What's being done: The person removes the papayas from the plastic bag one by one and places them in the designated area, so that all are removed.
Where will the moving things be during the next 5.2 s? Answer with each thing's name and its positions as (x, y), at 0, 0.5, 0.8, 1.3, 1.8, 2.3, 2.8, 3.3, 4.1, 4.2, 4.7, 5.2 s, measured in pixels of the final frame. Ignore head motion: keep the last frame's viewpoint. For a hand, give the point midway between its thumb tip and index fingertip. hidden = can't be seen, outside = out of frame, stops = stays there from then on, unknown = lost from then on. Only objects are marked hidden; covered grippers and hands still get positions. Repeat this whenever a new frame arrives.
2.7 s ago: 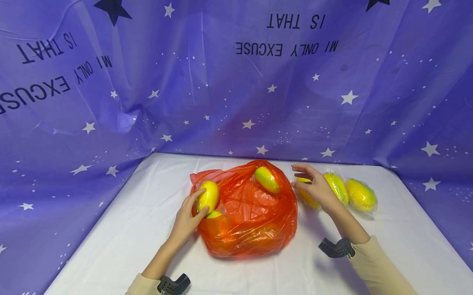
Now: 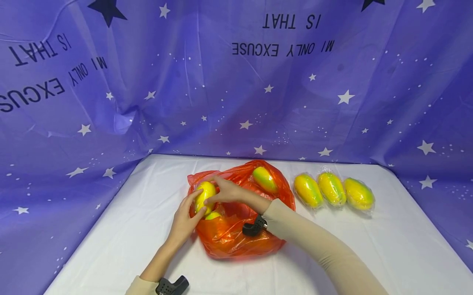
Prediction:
plastic-wrapped yellow papaya: (205, 197) (205, 197) (205, 197) (205, 196) (213, 189) (221, 189) (235, 186) (254, 183) (276, 184) (279, 186) (293, 194) (301, 204)
right hand: (204, 192) (203, 192) (202, 192) (206, 192) (216, 182) (225, 181) (240, 177) (261, 174) (285, 176) (287, 177) (302, 184) (310, 196)

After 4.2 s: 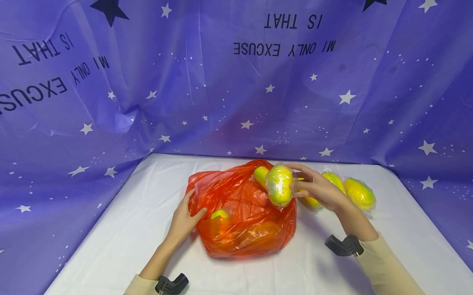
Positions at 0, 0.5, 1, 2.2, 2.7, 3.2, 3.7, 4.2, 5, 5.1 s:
plastic-wrapped yellow papaya: (280, 185) (294, 193) (302, 204) (309, 223) stops
right hand: (288, 177) (303, 184) (310, 196) (316, 213) (315, 213) (313, 214) (314, 209) (296, 193) (241, 194) (237, 195)

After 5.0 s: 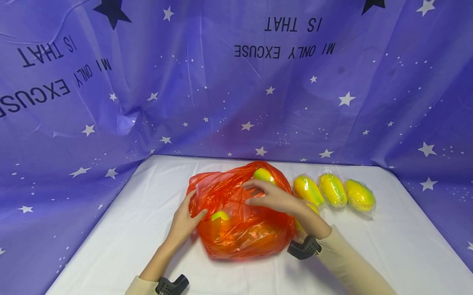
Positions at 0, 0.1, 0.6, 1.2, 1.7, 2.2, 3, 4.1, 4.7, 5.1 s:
plastic-wrapped yellow papaya: (221, 227) (221, 227) (221, 227) (221, 227) (220, 226) (222, 219) (230, 204) (248, 188) (269, 189) (285, 195)
right hand: (241, 195) (237, 196) (224, 207) (219, 219) (219, 220) (221, 213) (231, 193) (251, 176) (273, 176) (288, 182)

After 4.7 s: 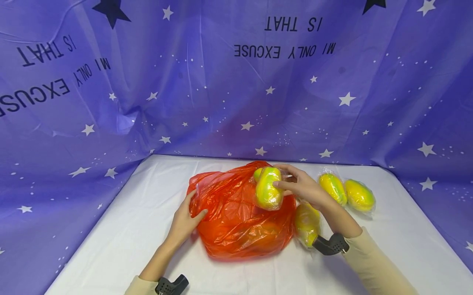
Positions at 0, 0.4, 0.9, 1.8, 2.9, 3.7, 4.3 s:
plastic-wrapped yellow papaya: (269, 188) (285, 195) (302, 202) (334, 214) (340, 226) (338, 229) (338, 229)
right hand: (273, 176) (288, 182) (306, 189) (343, 198) (349, 212) (344, 216) (345, 214)

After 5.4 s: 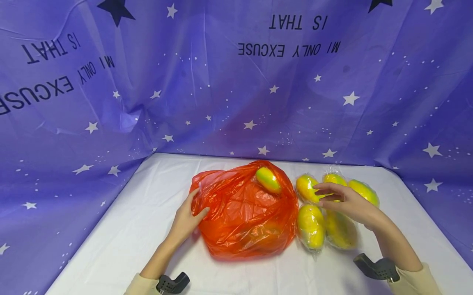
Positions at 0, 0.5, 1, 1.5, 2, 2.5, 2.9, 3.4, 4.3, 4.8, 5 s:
plastic-wrapped yellow papaya: (264, 235) (264, 235) (264, 235) (264, 235) (262, 233) (257, 224) (254, 211) (256, 196) (273, 189) (288, 194) (297, 196)
right hand: (316, 197) (272, 198) (254, 209) (254, 221) (264, 234) (257, 225) (254, 209) (256, 191) (272, 183) (289, 188) (297, 189)

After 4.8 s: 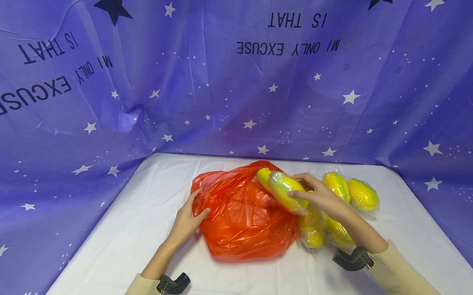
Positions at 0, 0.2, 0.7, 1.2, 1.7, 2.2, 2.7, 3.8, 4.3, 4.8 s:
plastic-wrapped yellow papaya: (288, 193) (296, 196) (321, 200) (347, 204) (361, 207) (373, 215) (376, 221) (373, 228) stops
right hand: (289, 187) (297, 188) (325, 193) (352, 198) (367, 203) (376, 210) (381, 216) (379, 222) stops

